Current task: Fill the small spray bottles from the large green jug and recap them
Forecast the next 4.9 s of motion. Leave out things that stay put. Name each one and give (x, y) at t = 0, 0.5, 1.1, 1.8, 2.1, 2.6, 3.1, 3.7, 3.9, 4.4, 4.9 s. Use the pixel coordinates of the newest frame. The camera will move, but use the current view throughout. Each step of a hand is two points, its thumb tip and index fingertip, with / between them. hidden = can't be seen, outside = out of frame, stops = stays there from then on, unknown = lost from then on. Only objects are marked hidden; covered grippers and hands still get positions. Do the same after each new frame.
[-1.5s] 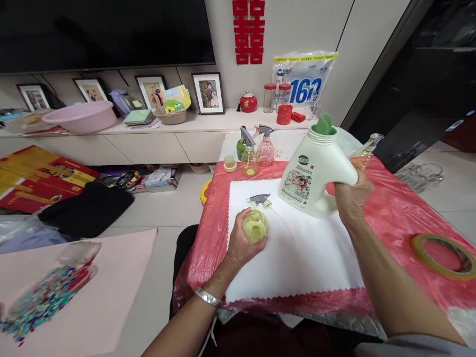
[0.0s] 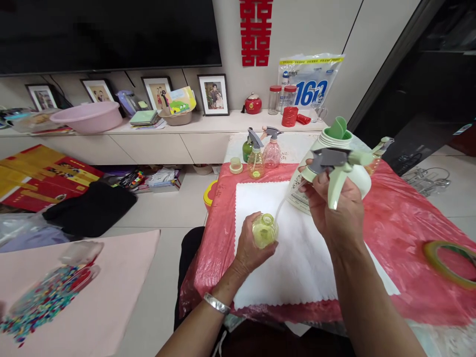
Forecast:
grey and green trigger spray head: (333, 162) (283, 202) (275, 212) (277, 204) (277, 211) (271, 219) (265, 217) (261, 219) (261, 218) (258, 219) (261, 216)
left hand: (273, 243)/(259, 214) (275, 243)/(260, 214) (276, 244)/(261, 214) (276, 243)/(261, 214) (276, 245)/(262, 214) (275, 240)/(259, 214) (275, 243)/(264, 213) (263, 229)/(254, 217) (263, 226)/(253, 216) (274, 223)/(260, 219) (265, 224)/(258, 219)
right hand: (314, 174)/(316, 180) (277, 209)/(272, 198) (271, 217)/(263, 211) (272, 210)/(266, 207) (275, 218)/(263, 211) (276, 223)/(265, 216) (270, 223)/(265, 222) (263, 224)/(264, 221) (260, 224)/(265, 222) (259, 223)/(262, 222) (272, 223)/(260, 211)

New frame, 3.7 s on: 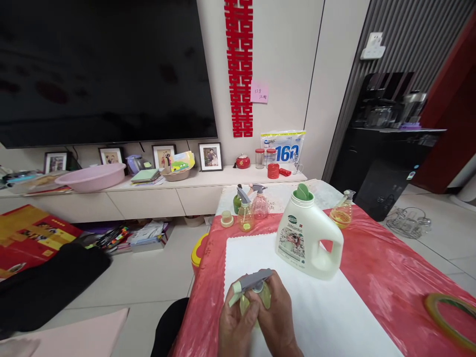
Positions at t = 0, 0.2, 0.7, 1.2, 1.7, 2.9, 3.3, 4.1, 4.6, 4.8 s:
yellow translucent spray bottle: (254, 299) (255, 297) (254, 299) (256, 304) (256, 304) (253, 302) (255, 308) (266, 300) (267, 312) (303, 321)
grey and green trigger spray head: (251, 282) (252, 281) (250, 282) (252, 278) (252, 279) (252, 283) (252, 284) (278, 252) (285, 276) (333, 292)
left hand: (253, 296)/(245, 279) (253, 291)/(244, 278) (264, 286)/(251, 282) (256, 288)/(250, 281) (249, 287)/(250, 280) (244, 289)/(245, 276) (244, 287)/(245, 277) (243, 309)/(256, 291) (253, 327)/(263, 285) (268, 330)/(271, 293)
right hand: (253, 288)/(255, 284) (250, 288)/(256, 285) (250, 288)/(253, 286) (263, 286)/(250, 271) (258, 293)/(254, 280) (256, 297)/(245, 278) (252, 295)/(250, 283) (280, 271)/(278, 263) (256, 333)/(267, 279) (296, 339)/(305, 291)

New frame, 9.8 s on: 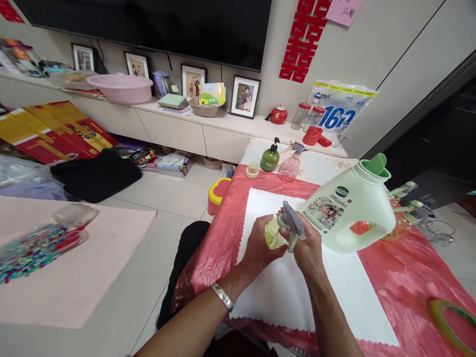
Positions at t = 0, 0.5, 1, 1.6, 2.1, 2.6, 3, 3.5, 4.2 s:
large pale green jug: (350, 208) (350, 208) (350, 208) (350, 208) (350, 208) (348, 209) (347, 208) (390, 242) (400, 271)
grey and green trigger spray head: (292, 221) (293, 221) (297, 221) (312, 218) (296, 238) stops
right hand: (278, 227)/(282, 212) (281, 229)/(280, 212) (283, 224)/(286, 209) (315, 225)/(315, 216) (321, 239)/(321, 232) (364, 231)/(370, 226) (364, 221)/(370, 224) (431, 254)/(431, 240) (428, 265)/(412, 250)

